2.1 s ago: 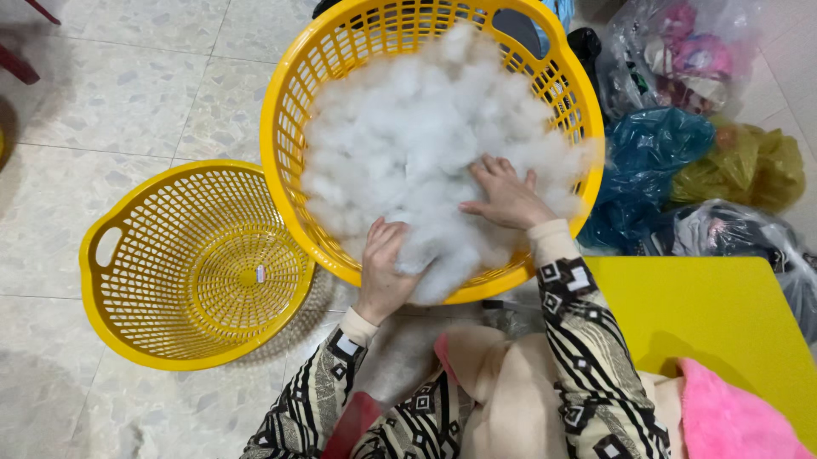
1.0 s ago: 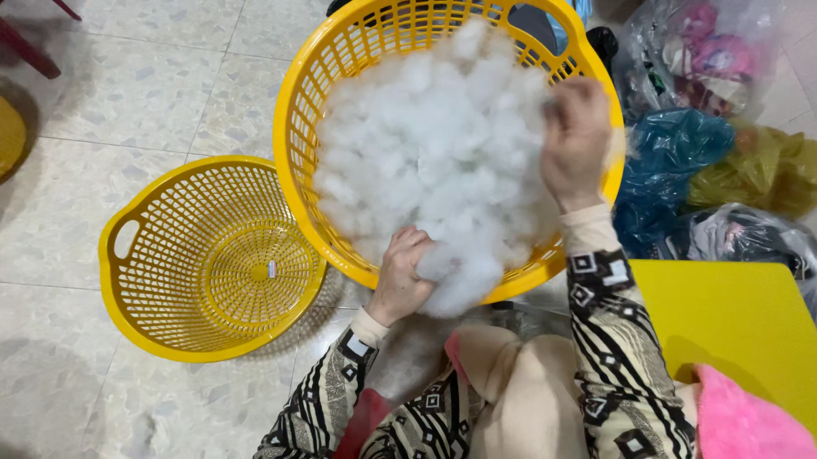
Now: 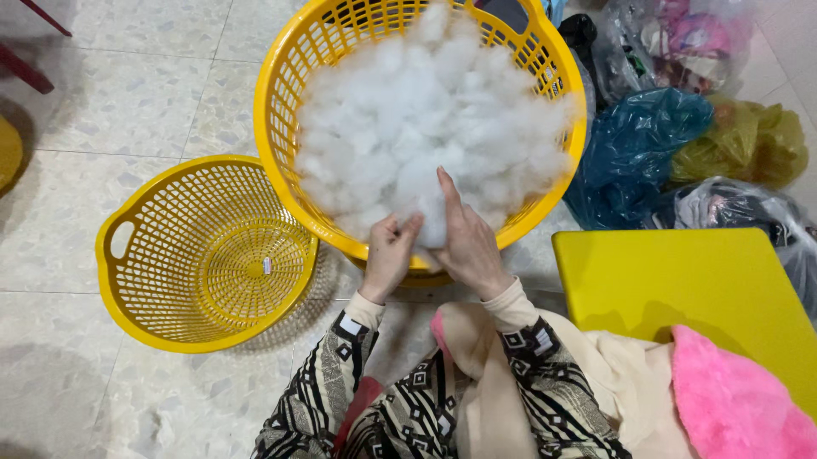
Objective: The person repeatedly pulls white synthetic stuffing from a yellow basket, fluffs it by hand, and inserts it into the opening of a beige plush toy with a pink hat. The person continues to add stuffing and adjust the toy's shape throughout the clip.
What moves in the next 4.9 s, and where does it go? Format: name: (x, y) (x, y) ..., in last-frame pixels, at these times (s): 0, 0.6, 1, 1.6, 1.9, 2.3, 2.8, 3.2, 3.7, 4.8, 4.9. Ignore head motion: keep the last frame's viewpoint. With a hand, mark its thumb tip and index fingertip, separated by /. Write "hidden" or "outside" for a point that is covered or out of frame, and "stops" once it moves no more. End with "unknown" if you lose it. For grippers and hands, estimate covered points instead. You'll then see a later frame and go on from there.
handful of white stuffing: (428, 217) (410, 244) (428, 235) (446, 212) (441, 208) (415, 213) (410, 209) (412, 212) (414, 217) (454, 205) (459, 205)
left hand: (422, 214)/(426, 205) (363, 82)/(390, 65) (412, 156)/(414, 132) (430, 244)/(409, 136) (415, 228)/(428, 185) (397, 224)/(391, 191) (404, 228)/(392, 189) (396, 225)/(389, 196) (403, 235)/(391, 203) (361, 132)/(365, 133) (389, 113)/(388, 102)
right hand: (423, 245)/(446, 171) (425, 261)/(426, 226) (438, 253)/(458, 222) (486, 231)/(474, 213) (487, 212)/(480, 184) (606, 142)/(589, 118) (439, 209)/(447, 166) (558, 106)/(559, 103) (422, 166)/(443, 139) (446, 217)/(460, 184) (445, 214)/(468, 182)

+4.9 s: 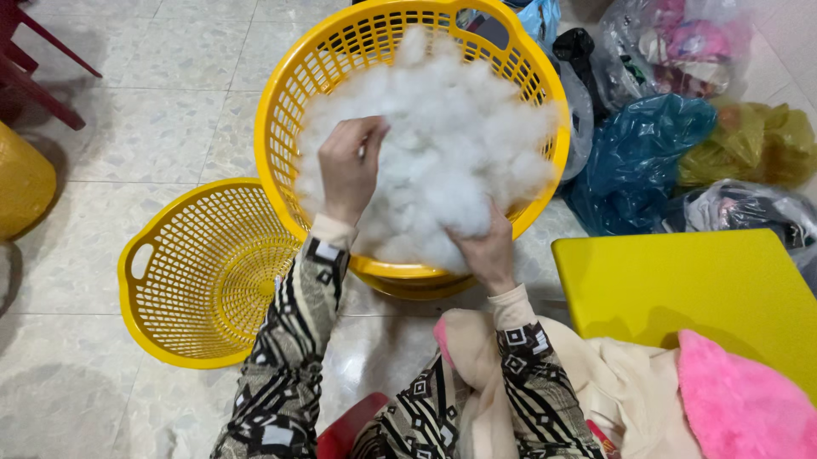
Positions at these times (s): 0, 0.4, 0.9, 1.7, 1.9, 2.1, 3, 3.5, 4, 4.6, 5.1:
handful of white stuffing: (457, 214) (459, 212) (447, 230) (480, 220) (473, 224) (460, 233) (490, 220) (480, 210) (448, 225) (493, 222) (492, 221)
left hand: (386, 129)/(385, 118) (443, 213)/(437, 166) (382, 79)/(388, 56) (442, 174)/(452, 136) (448, 177)/(450, 129) (452, 216)/(456, 202) (432, 186)/(446, 155) (460, 207)/(471, 147) (406, 148)/(424, 146) (432, 180)/(431, 170) (447, 260)/(442, 193)
right hand: (444, 224)/(465, 192) (444, 228)/(466, 199) (446, 237)/(456, 222) (475, 236)/(491, 218) (466, 237)/(487, 216) (455, 242)/(464, 219) (485, 237)/(512, 221) (467, 228)/(516, 199) (439, 236)/(457, 233) (502, 234)/(514, 216) (515, 229)/(532, 216)

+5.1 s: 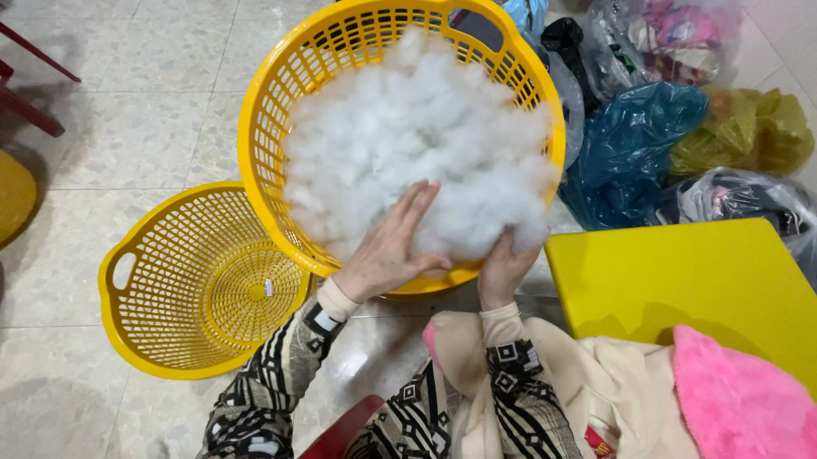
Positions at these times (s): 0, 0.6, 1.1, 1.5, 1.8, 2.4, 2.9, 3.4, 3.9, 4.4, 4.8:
handful of white stuffing: (485, 214) (498, 216) (509, 205) (503, 189) (450, 195) (434, 218) (406, 212) (393, 199) (393, 210) (493, 195) (495, 196)
left hand: (440, 256)/(432, 189) (463, 93)/(455, 63) (479, 164)/(475, 139) (418, 173)/(447, 120) (450, 222)/(439, 182) (428, 229)/(431, 194) (391, 205)/(380, 189) (379, 194)/(334, 171) (355, 170)/(361, 167) (391, 101)/(373, 71) (379, 111)/(369, 91)
right hand: (509, 222)/(526, 208) (511, 229)/(545, 214) (524, 223)/(551, 208) (528, 206)/(518, 184) (473, 218)/(473, 190) (460, 226)/(454, 207) (453, 160)/(472, 117) (438, 192)/(481, 121) (432, 231)/(415, 202) (491, 205)/(504, 185) (493, 213)/(504, 186)

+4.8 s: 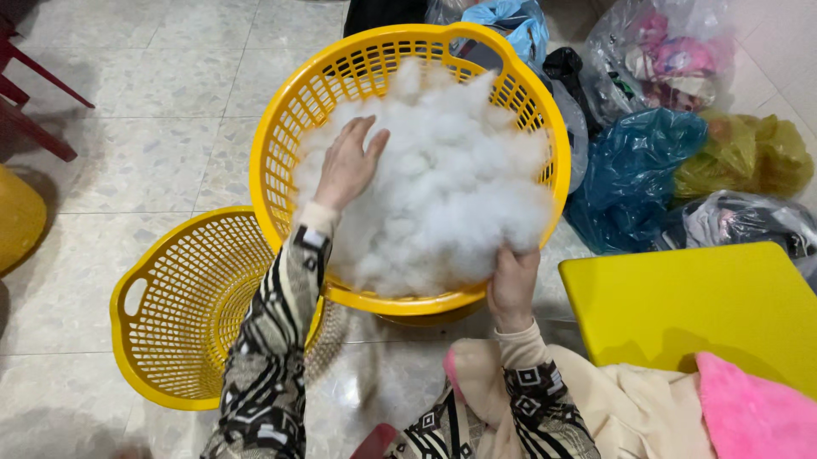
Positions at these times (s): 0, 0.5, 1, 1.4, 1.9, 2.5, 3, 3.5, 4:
handful of white stuffing: (500, 223) (453, 235) (430, 263) (407, 238) (435, 263) (494, 263) (509, 249) (530, 226) (516, 245)
left hand: (386, 144)/(376, 125) (433, 258)/(444, 192) (422, 262)/(420, 236) (401, 241)/(388, 213) (406, 220)/(434, 197) (360, 69)/(344, 34) (425, 171)/(403, 153) (418, 233)/(412, 201) (403, 306)/(408, 304)
right hand: (499, 239)/(508, 213) (465, 256)/(488, 212) (542, 180)/(554, 184) (464, 204)/(462, 168) (422, 256)/(423, 231) (495, 251)/(497, 232) (514, 240)/(523, 213) (526, 221)/(542, 198) (524, 247)/(545, 221)

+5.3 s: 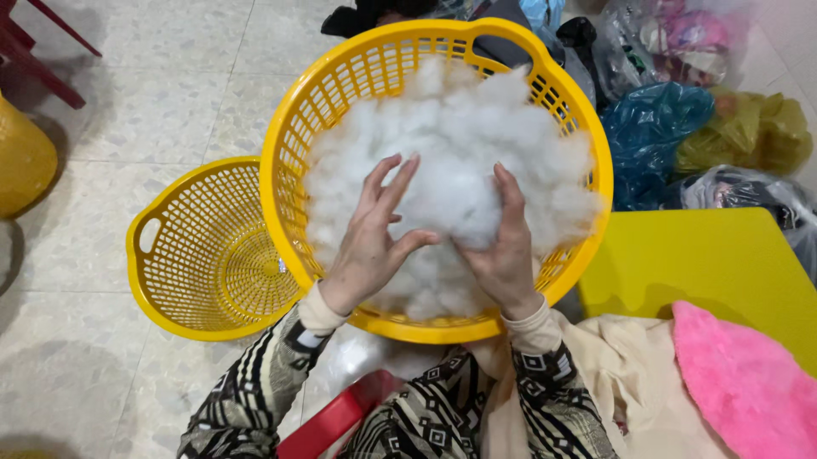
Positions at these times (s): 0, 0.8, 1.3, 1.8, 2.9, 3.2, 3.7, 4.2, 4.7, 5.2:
handful of white stuffing: (453, 201) (522, 187) (515, 175) (464, 197) (438, 219) (445, 207) (444, 207) (523, 226) (547, 211) (482, 222)
left hand: (428, 235)/(417, 178) (468, 210)/(485, 173) (464, 185)/(470, 135) (452, 223)/(456, 189) (431, 233)/(429, 201) (433, 223)/(428, 191) (409, 163)/(414, 160) (482, 212)/(480, 170) (539, 252)/(538, 149) (463, 236)/(455, 205)
right hand: (446, 232)/(501, 163) (514, 210)/(536, 188) (510, 194)/(540, 161) (498, 222)/(513, 166) (477, 207)/(473, 163) (453, 240)/(496, 155) (456, 242)/(456, 214) (533, 233)/(547, 204) (539, 225)/(558, 193) (627, 151)/(622, 136)

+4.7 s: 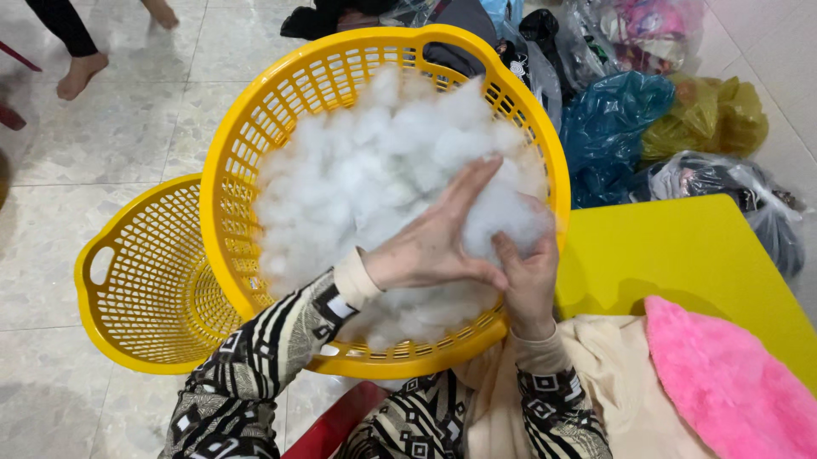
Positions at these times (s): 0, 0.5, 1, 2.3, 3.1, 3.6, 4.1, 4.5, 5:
handful of white stuffing: (504, 223) (442, 237) (414, 217) (458, 225) (434, 250) (397, 241) (415, 227) (424, 246) (396, 242)
left hand: (498, 267)/(490, 162) (424, 252)/(416, 219) (388, 218)/(388, 187) (368, 180)/(350, 140) (421, 258)/(425, 247) (376, 224)/(381, 206) (390, 224)/(390, 193) (402, 264)/(420, 243) (395, 248)/(394, 227)
right hand: (499, 238)/(515, 204) (577, 161)/(572, 145) (459, 206)/(449, 171) (463, 237)/(476, 207) (468, 225)/(465, 221) (414, 254)/(413, 204) (435, 249)/(447, 198) (464, 245)/(452, 232) (559, 202)/(559, 169)

